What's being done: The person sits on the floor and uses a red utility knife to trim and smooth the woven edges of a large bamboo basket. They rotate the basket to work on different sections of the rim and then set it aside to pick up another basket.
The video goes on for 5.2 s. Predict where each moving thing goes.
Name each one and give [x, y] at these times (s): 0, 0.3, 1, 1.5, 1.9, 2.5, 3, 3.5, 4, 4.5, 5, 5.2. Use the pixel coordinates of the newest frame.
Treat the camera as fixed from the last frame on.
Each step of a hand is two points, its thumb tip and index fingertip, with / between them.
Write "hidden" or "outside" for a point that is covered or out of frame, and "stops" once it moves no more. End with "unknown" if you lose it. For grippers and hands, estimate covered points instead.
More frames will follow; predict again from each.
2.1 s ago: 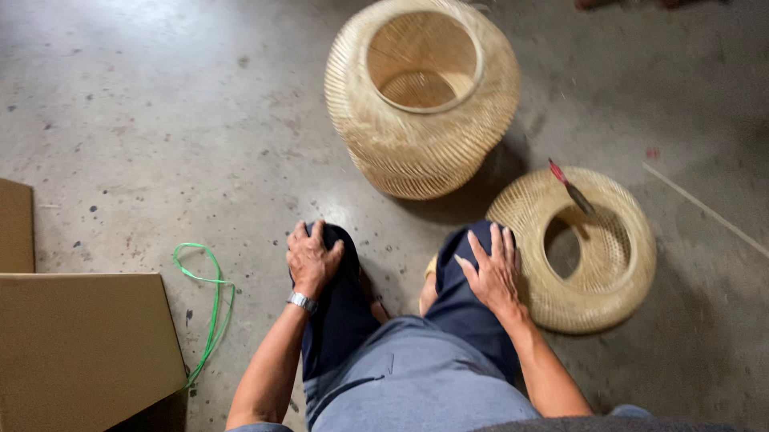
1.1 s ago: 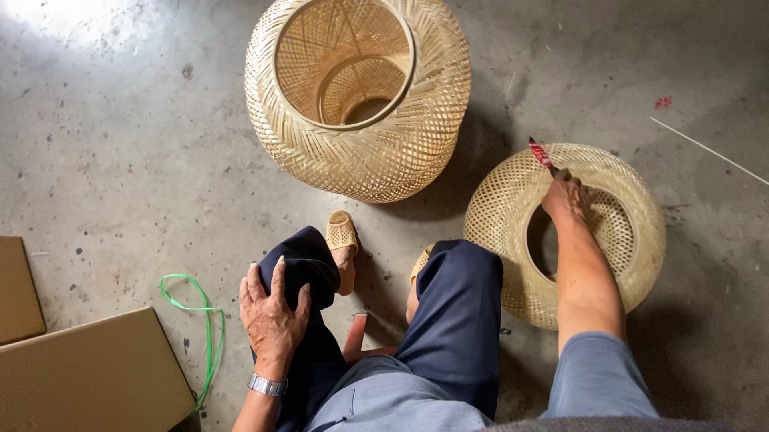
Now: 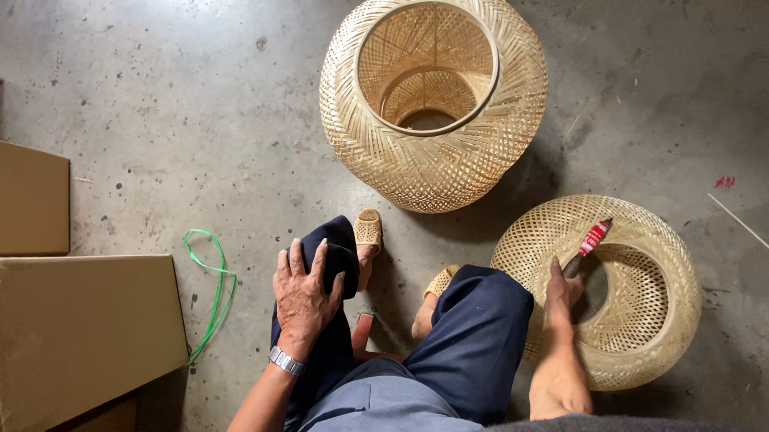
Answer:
squat round woven bamboo basket: [596, 292] [600, 290] [698, 194] [625, 241] [566, 226] [453, 254] [409, 245] [415, 251] [412, 241] [410, 225] stops
knife with red-wrapped blade: [583, 252] [626, 261] outside outside outside [446, 397] [298, 406] outside outside outside [600, 169] [550, 187]
left hand: [341, 278]/[321, 242] [338, 275]/[318, 239] [391, 288]/[376, 249] [434, 298]/[444, 237] [405, 288]/[440, 240] [297, 288]/[322, 210] [284, 269]/[317, 220] [284, 274]/[249, 237] [398, 369]/[405, 315] [407, 352]/[402, 292] [404, 352]/[396, 298] [401, 353]/[393, 303]
right hand: [554, 246]/[575, 254] [592, 258]/[611, 267] outside outside/[754, 267] [719, 302]/[710, 272] [445, 344]/[456, 289] [387, 333]/[399, 298] [392, 353]/[401, 322] [406, 349]/[424, 321] [619, 355]/[633, 357] [576, 170]/[610, 185] [556, 174]/[591, 178]

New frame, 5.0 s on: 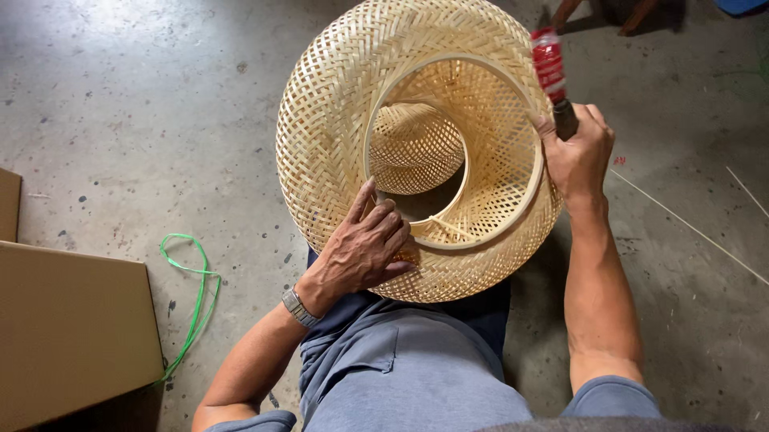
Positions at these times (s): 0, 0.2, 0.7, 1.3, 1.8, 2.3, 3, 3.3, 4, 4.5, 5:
squat round woven bamboo basket: [423, 149] [425, 150] [434, 163] [454, 127] [430, 142] [445, 174] [455, 171] [435, 163] [399, 161] [381, 154] [373, 157]
knife with red-wrapped blade: [555, 86] [525, 102] [535, 113] [547, 216] [615, 252] [630, 274] [624, 307] [597, 300] [563, 283] [554, 281] [554, 280]
left hand: [415, 269]/[406, 222] [412, 270]/[404, 226] [452, 183]/[441, 140] [430, 115]/[438, 92] [444, 143]/[466, 139] [454, 162]/[462, 135] [454, 148]/[469, 128] [434, 149]/[446, 118] [430, 159]/[410, 114] [434, 161]/[401, 119] [436, 162]/[401, 117]
right hand: [533, 116]/[557, 128] [520, 119]/[544, 122] [540, 133]/[553, 144] [534, 222]/[548, 224] [603, 277]/[596, 251] [618, 288]/[612, 248] [643, 304]/[637, 262] [637, 296]/[611, 246] [563, 260]/[549, 250] [504, 247]/[514, 232] [502, 239]/[515, 232]

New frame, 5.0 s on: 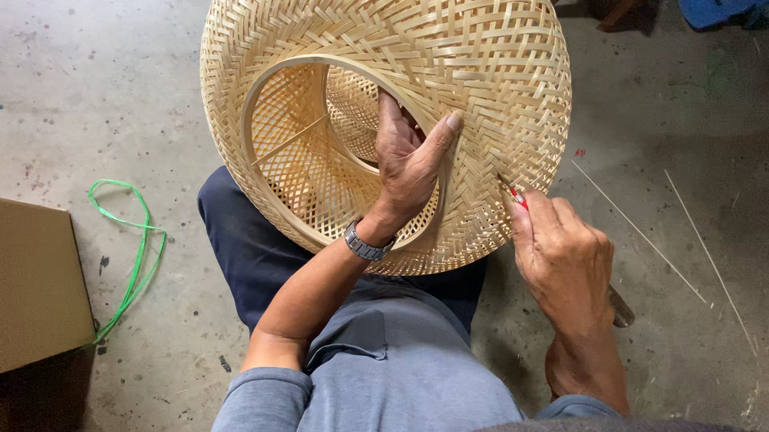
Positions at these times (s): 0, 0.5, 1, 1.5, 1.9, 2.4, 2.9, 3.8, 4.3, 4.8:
squat round woven bamboo basket: [384, 108] [381, 107] [378, 108] [383, 114] [395, 115] [393, 121] [394, 130] [421, 127] [421, 127] [379, 122]
knife with red-wrapped blade: [560, 245] [559, 242] [554, 240] [548, 246] [538, 233] [515, 231] [485, 261] [569, 232] [567, 233] [499, 270]
left hand: [454, 119]/[418, 67] [454, 119]/[417, 66] [455, 121]/[422, 72] [454, 125]/[418, 75] [456, 130]/[428, 86] [440, 135]/[428, 101] [410, 137]/[414, 107] [425, 139]/[437, 140] [437, 123]/[456, 121] [433, 145]/[442, 120]
right hand: [510, 204]/[522, 197] [512, 201]/[523, 194] [508, 200]/[521, 192] [499, 211]/[521, 193] [499, 201]/[513, 183] [478, 207]/[494, 194] [491, 239]/[463, 231] [556, 210]/[576, 181] [542, 213]/[568, 180] [475, 245]/[487, 228]

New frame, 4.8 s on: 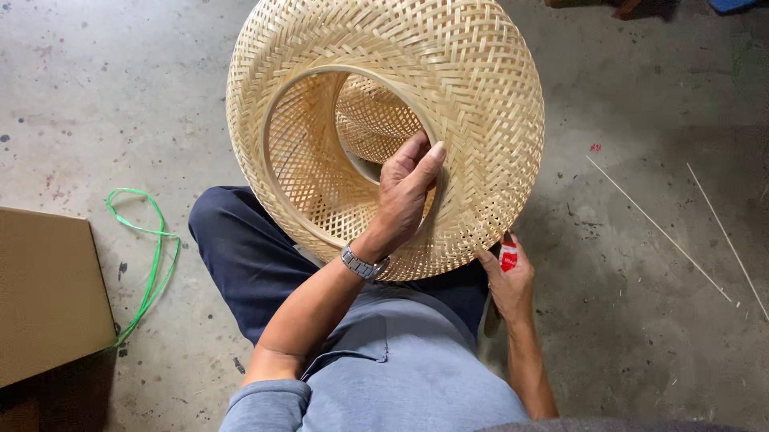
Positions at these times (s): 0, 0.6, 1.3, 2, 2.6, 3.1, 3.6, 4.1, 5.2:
squat round woven bamboo basket: [384, 126] [408, 134] [416, 132] [416, 130] [414, 115] [399, 115] [414, 113] [405, 116] [398, 123]
knife with red-wrapped blade: [503, 274] [553, 284] [508, 241] [541, 231] [561, 215] [521, 205] [504, 169] [515, 193] [535, 225]
left hand: [438, 151]/[447, 124] [444, 163]/[437, 126] [459, 174]/[453, 141] [455, 178]/[454, 148] [456, 109]/[472, 94] [454, 163]/[468, 148] [448, 182]/[460, 160] [377, 55]/[395, 62] [448, 144]/[424, 79]
right hand: [480, 248]/[492, 231] [570, 267]/[565, 239] [477, 211]/[485, 196] [501, 193]/[518, 178] [518, 191]/[576, 147] [491, 173]/[505, 163] [458, 144]/[474, 140] [480, 173]/[495, 144] [501, 198]/[513, 183]

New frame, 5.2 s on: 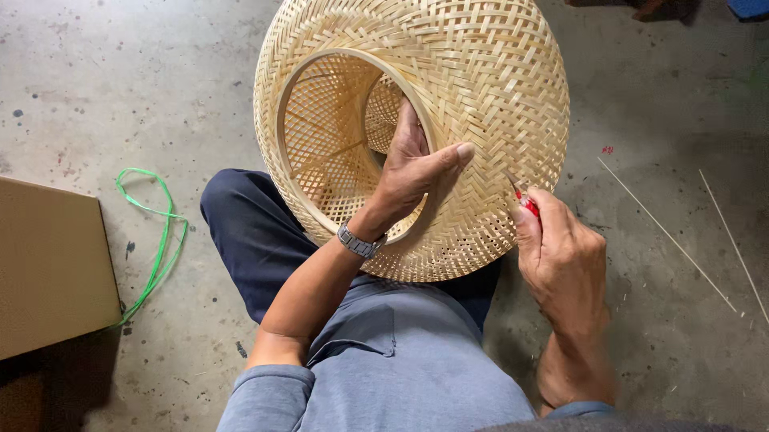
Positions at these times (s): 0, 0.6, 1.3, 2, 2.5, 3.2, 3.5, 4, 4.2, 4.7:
squat round woven bamboo basket: [411, 126] [396, 121] [395, 118] [408, 119] [403, 118] [400, 117] [390, 113] stops
knife with red-wrapped blade: [549, 238] [536, 242] [540, 241] [545, 239] [529, 221] [543, 218] [546, 244] [545, 242] [546, 242] [540, 238]
left hand: [462, 150]/[439, 82] [476, 155]/[443, 85] [473, 150]/[446, 90] [472, 155]/[445, 91] [469, 154]/[443, 93] [466, 149]/[438, 89] [469, 147]/[440, 94] stops
right hand: [515, 208]/[528, 193] [500, 210]/[508, 193] [504, 208]/[508, 187] [501, 207]/[517, 176] [486, 193]/[500, 165] [505, 181]/[518, 168] [496, 203]/[511, 192] [495, 197]/[507, 200] [494, 197]/[507, 197] [494, 193]/[504, 187]

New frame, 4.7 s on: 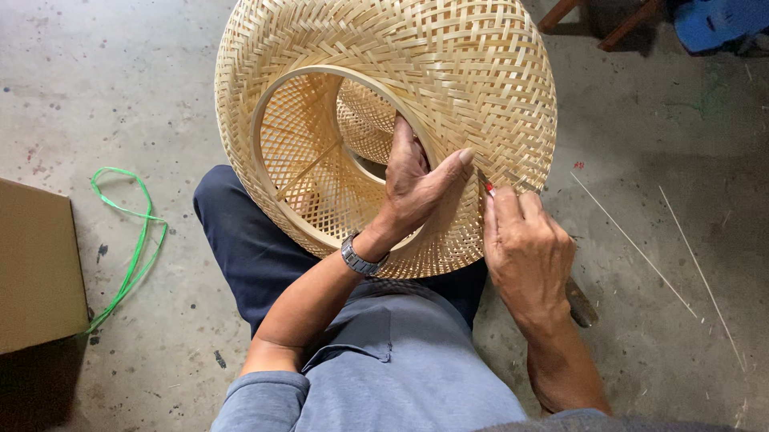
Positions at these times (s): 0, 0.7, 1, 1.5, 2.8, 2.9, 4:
knife with red-wrapped blade: [531, 242] [537, 242] [533, 241] [530, 240] [533, 237] [534, 234] [524, 226]
left hand: [466, 152]/[441, 104] [450, 148]/[429, 104] [449, 149]/[425, 102] [450, 150]/[428, 103] [441, 144]/[423, 101] stops
right hand: [488, 199]/[497, 193] [482, 209]/[495, 185] [479, 205]/[488, 192] [477, 202]/[486, 189] [481, 200]/[490, 185] [480, 199]/[489, 184] [472, 186]/[481, 175]

